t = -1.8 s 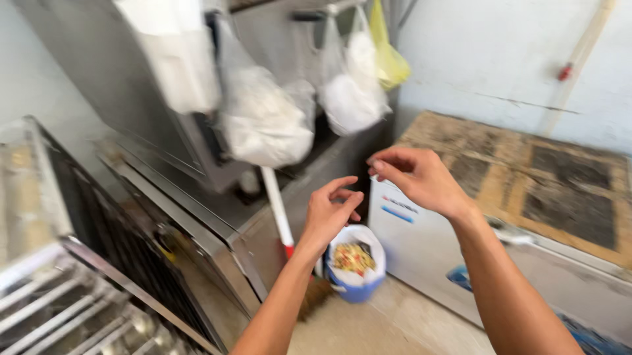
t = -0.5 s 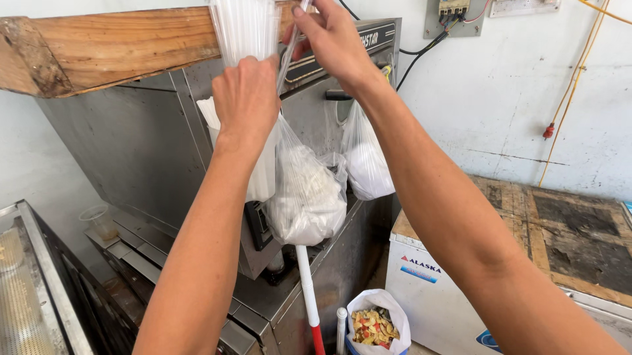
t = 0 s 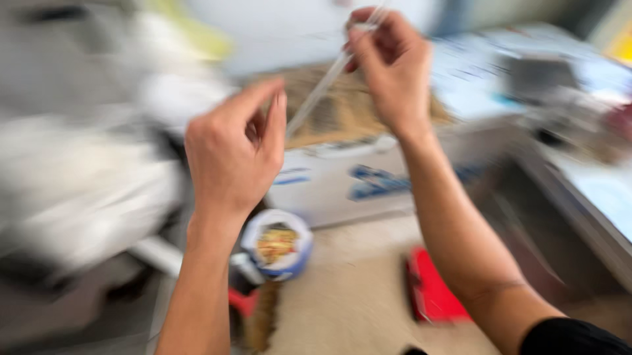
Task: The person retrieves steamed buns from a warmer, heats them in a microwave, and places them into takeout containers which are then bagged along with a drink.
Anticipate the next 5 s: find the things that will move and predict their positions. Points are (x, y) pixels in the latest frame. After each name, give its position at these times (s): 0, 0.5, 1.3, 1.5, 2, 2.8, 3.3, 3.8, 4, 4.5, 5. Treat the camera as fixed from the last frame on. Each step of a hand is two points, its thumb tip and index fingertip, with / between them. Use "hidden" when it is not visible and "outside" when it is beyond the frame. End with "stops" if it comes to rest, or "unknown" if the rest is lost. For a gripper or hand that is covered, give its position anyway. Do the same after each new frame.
clear wrapped straw: (331, 77) outside outside hidden hidden hidden hidden hidden hidden hidden hidden
left hand: (278, 106)/(277, 95) outside outside outside outside unknown
right hand: (355, 32)/(353, 22) outside outside outside outside unknown

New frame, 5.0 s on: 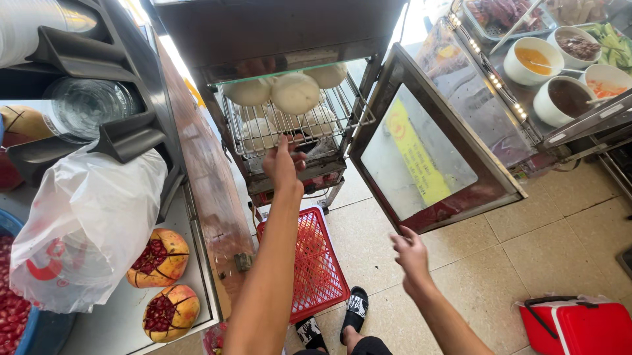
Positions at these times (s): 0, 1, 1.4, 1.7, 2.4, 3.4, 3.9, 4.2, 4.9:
glass warmer door: (425, 150) (425, 150) (425, 150) (425, 150) (425, 150) (436, 142) (341, 144) (315, 129) (277, 129)
wire warmer rack: (296, 113) (295, 118) (295, 118) (295, 118) (302, 110) (282, 120) (282, 120) hidden hidden
white steamed bun: (249, 91) (261, 104) hidden hidden hidden hidden hidden hidden hidden
white steamed bun: (295, 93) (335, 112) (285, 146) (285, 169) (282, 120) hidden hidden hidden hidden
white steamed bun: (327, 74) (327, 74) (327, 74) (321, 89) (367, 135) (304, 229) (242, 249) (225, 267) (264, 251)
left hand: (282, 138)/(290, 139) (281, 112)/(249, 89) (252, 135)/(279, 126) (254, 166)/(281, 152) (264, 113)/(281, 106) (255, 233)/(295, 209) (188, 267)/(236, 223) (172, 293)/(217, 243) (208, 272)/(246, 233)
right hand: (390, 230)/(401, 223) (334, 129)/(343, 100) (301, 183)/(304, 117) (305, 99)/(332, 74) (358, 153)/(379, 117) (458, 185)/(480, 174) (313, 237)/(315, 223) (251, 179)/(264, 178) (256, 174)/(252, 173)

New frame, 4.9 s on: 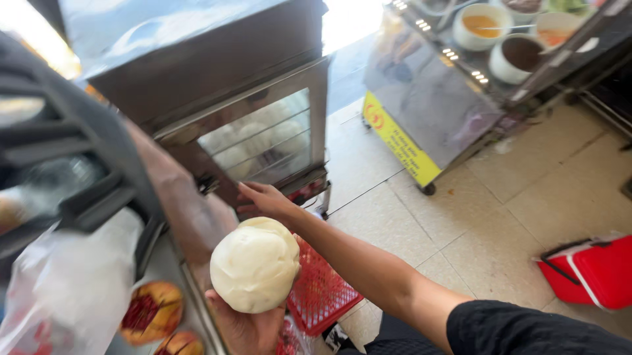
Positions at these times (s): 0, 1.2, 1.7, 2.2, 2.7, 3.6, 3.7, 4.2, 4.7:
white steamed bun: (255, 264) outside outside outside outside outside outside outside outside
left hand: (208, 295)/(241, 248) outside outside outside outside outside outside outside outside
right hand: (243, 187)/(241, 185) outside outside outside outside outside outside outside outside

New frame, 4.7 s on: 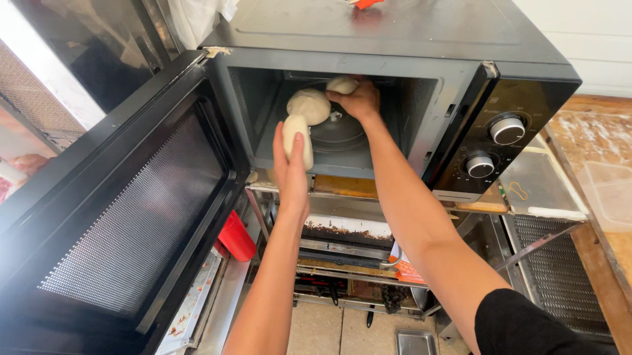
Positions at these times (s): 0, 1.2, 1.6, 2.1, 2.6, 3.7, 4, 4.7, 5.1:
white steamed bun: (297, 141) (335, 104) hidden hidden hidden hidden hidden hidden hidden
black microwave door: (123, 212) (206, 175) (334, 118) (332, 98) (273, 115) hidden hidden hidden hidden
round microwave timer knob: (480, 166) (480, 166) (480, 166) (534, 142) hidden hidden hidden hidden hidden
left hand: (297, 136)/(282, 122) (194, 245)/(170, 235) (459, 129)/(478, 74) (465, 89)/(462, 42) (286, 215)/(271, 190) unknown
right hand: (326, 92)/(352, 72) (312, 203)/(305, 181) (463, 185)/(463, 170) (440, 143)/(458, 125) (369, 144)/(366, 153) unknown

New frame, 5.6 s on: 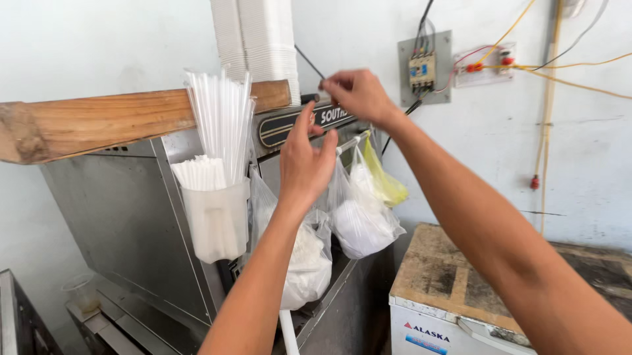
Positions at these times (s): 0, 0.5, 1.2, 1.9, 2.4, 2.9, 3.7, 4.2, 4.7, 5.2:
left hand: (330, 126)/(309, 94) (276, 73)/(262, 59) (269, 88)/(252, 84) (263, 94)/(247, 94) unknown
right hand: (320, 84)/(320, 89) (273, 19)/(277, 21) (264, 15)/(261, 11) unknown

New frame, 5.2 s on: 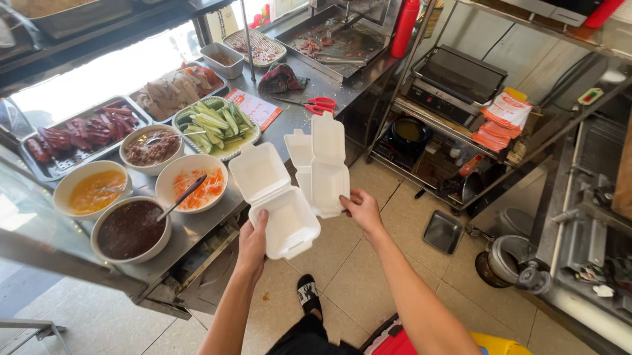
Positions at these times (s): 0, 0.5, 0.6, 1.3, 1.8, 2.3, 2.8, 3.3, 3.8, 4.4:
white foam clamshell container: (275, 202) (266, 126) (265, 113) (310, 71) (380, 65) (475, 46) outside outside stops
white foam clamshell container: (301, 163) (254, 75) (245, 64) (290, 55) (290, 55) hidden hidden hidden hidden hidden
white foam clamshell container: (329, 165) (270, 128) (263, 124) (292, 85) (294, 103) (294, 103) hidden hidden hidden hidden
left hand: (264, 211)/(272, 209) (250, 129)/(256, 131) (249, 115)/(257, 118) (299, 73)/(299, 78) (364, 46)/(366, 50) (482, 19)/(479, 23) outside outside stops
right hand: (341, 197)/(344, 192) (300, 127)/(301, 126) (297, 115)/(296, 115) (327, 60)/(320, 63) (394, 60)/(389, 62) (559, 41)/(550, 43) (580, 10)/outside (580, 13)/(600, 4) (583, 11)/(605, 5) (583, 13)/(611, 5)

